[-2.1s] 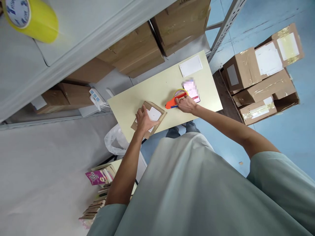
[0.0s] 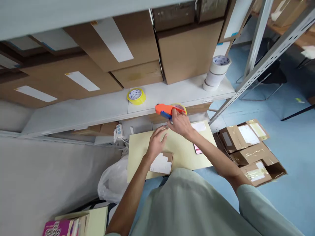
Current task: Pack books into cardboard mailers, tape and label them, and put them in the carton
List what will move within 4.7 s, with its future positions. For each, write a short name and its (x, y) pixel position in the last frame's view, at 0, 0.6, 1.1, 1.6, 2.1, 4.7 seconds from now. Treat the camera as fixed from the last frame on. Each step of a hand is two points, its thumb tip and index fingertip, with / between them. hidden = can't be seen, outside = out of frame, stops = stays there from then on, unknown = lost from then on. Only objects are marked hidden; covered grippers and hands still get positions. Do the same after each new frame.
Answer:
orange and blue tape dispenser: (170, 111) (169, 93) stops
cardboard mailer with white labels: (161, 163) (161, 163) (161, 160) (164, 154) (164, 154) (169, 144)
left hand: (167, 134)/(169, 129) (153, 134)/(153, 130) (150, 150)/(152, 152) (152, 154)/(154, 154) (154, 156)/(155, 156) (194, 129)/(192, 125)
right hand: (170, 119)/(171, 112) (174, 114)/(175, 107) (176, 151)/(174, 157) (179, 149)/(179, 149) (177, 149)/(176, 156) (203, 129)/(202, 125)

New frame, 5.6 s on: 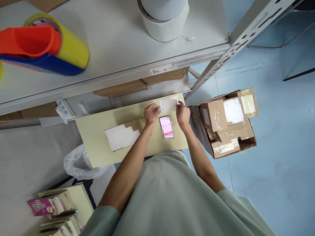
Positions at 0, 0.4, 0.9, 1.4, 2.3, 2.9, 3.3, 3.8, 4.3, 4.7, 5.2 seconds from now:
white adhesive label: (168, 105) (166, 104) (160, 107) (154, 108) (114, 160) outside outside outside outside outside outside
label backing paper: hidden hidden hidden hidden hidden hidden hidden hidden outside (15, 204) hidden
left hand: (159, 106)/(157, 104) (166, 105)/(165, 105) (154, 102)/(152, 110) (147, 104)/(148, 110) (117, 155)/(121, 151) (51, 208)/(68, 198) outside/(16, 231) outside outside (6, 212)/(21, 206) unknown
right hand: (178, 105)/(177, 102) (173, 104)/(171, 105) (168, 106)/(166, 105) (164, 101)/(163, 103) (138, 125)/(143, 133) (71, 196)/(100, 179) (7, 234)/(53, 208) outside/(29, 210) outside outside outside/(25, 208)

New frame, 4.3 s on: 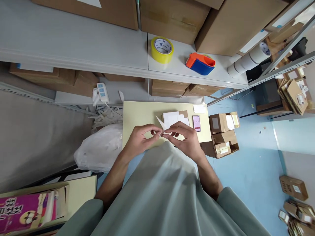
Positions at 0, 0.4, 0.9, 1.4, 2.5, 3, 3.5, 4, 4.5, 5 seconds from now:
white adhesive label: (161, 125) (159, 127) (173, 115) (175, 116) (208, 115) (208, 117) (206, 119) (203, 122) stops
left hand: (162, 133)/(162, 136) (152, 128)/(153, 130) unknown
right hand: (165, 136)/(163, 135) (166, 127)/(165, 131) (179, 117)/(180, 121) (183, 117)/(183, 121) (213, 114)/(210, 119) (213, 117)/(210, 121) (211, 119)/(208, 123) (208, 122)/(205, 126) stops

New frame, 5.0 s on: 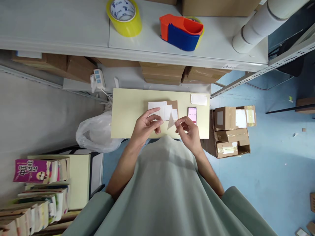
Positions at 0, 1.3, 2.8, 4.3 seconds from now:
white adhesive label: (171, 121) (168, 116) (166, 117) (162, 120)
left hand: (164, 121)/(161, 110) (159, 109)/(158, 107) (163, 117)/(157, 119) (153, 118)/(152, 120)
right hand: (176, 122)/(176, 126) (172, 116)/(173, 121) (166, 125)/(167, 128) (171, 117)/(173, 122)

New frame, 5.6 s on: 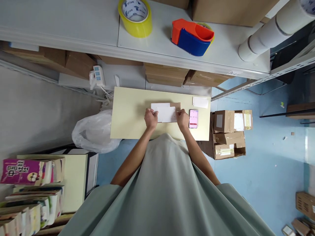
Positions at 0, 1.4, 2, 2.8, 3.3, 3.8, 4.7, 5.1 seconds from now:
cardboard mailer with white labels: (165, 111) (165, 111) (165, 111) (165, 114) (165, 115) (177, 138) (230, 155) (233, 152)
left hand: (157, 111)/(155, 110) (164, 124)/(159, 109) (163, 123)/(158, 109) (165, 122)/(149, 111) (157, 125)/(144, 115) (166, 150)/(163, 139) (242, 171)/(237, 168) (253, 167)/(247, 162)
right hand: (176, 111)/(177, 112) (162, 116)/(164, 106) (161, 125)/(162, 114) (175, 129)/(173, 119) (171, 137)/(178, 125) (189, 158)/(195, 146) (251, 161)/(247, 157) (246, 154)/(242, 150)

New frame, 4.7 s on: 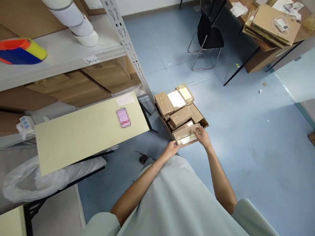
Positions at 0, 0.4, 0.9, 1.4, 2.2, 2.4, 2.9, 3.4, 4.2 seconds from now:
cardboard mailer with white labels: (187, 134) (188, 130) (192, 127) (192, 127) hidden hidden hidden hidden hidden
left hand: (183, 145)/(181, 144) (177, 135)/(178, 133) (131, 156)/(138, 150) outside outside outside unknown
right hand: (193, 130)/(193, 128) (186, 125)/(188, 124) (137, 152)/(139, 150) outside outside unknown

